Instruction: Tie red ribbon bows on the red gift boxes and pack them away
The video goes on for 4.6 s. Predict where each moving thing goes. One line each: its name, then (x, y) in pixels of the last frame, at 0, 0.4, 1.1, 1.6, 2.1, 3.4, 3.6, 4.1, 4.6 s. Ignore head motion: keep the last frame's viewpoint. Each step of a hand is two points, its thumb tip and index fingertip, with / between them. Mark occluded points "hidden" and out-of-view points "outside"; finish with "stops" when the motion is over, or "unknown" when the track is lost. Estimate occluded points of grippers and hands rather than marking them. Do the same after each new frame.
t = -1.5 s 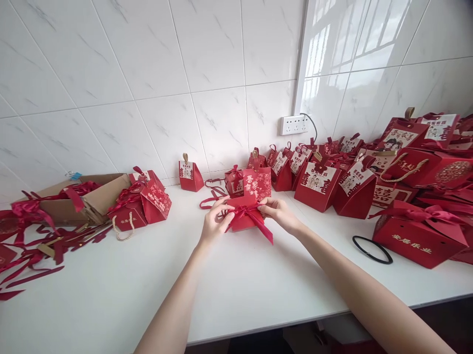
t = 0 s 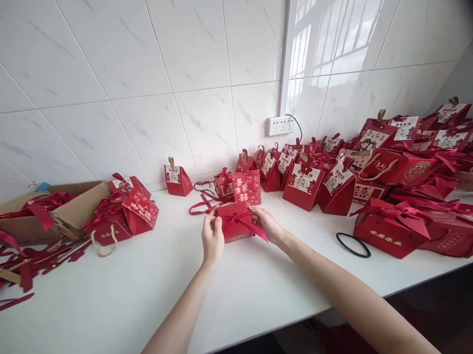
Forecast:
red gift box with ribbon bow and gold emblem: (236, 221) (237, 227) (245, 231) (251, 232) (253, 225) (252, 227) (252, 228) (252, 230) (254, 234)
left hand: (218, 218)/(219, 223) (222, 219)/(223, 216) (236, 228)/(234, 236) (248, 223)/(234, 209) (257, 220)/(241, 209) (242, 215)/(235, 206) (240, 210)/(237, 205) (250, 226)/(245, 207) (249, 228)/(246, 211)
right hand: (247, 208)/(255, 219) (253, 221)/(257, 241) (238, 236)/(248, 250) (245, 244)/(254, 258) (252, 249)/(260, 258) (264, 210)/(266, 217) (264, 210)/(268, 218) (262, 210)/(269, 220) (267, 244)/(263, 206)

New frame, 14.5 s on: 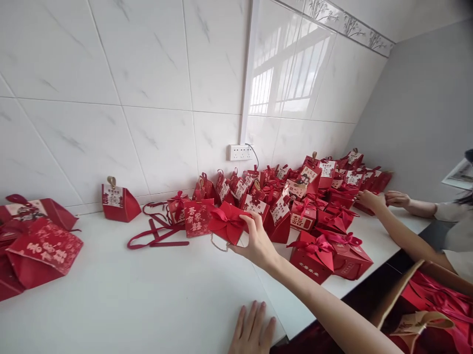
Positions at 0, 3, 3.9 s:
red gift box with ribbon bow and gold emblem: (228, 224) (258, 275) (258, 275)
red floral gift box: (43, 254) (14, 281) (124, 335)
left hand: (277, 346)/(274, 316) (67, 244)/(69, 244) (158, 280)/(159, 277)
right hand: (229, 244)/(238, 216) (219, 314)/(219, 303) (162, 265)/(164, 266)

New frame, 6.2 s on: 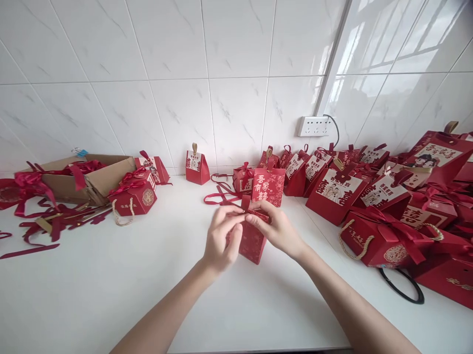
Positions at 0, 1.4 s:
red floral gift box: (251, 236) (241, 241)
left hand: (238, 223)/(248, 216) (235, 216)/(235, 216)

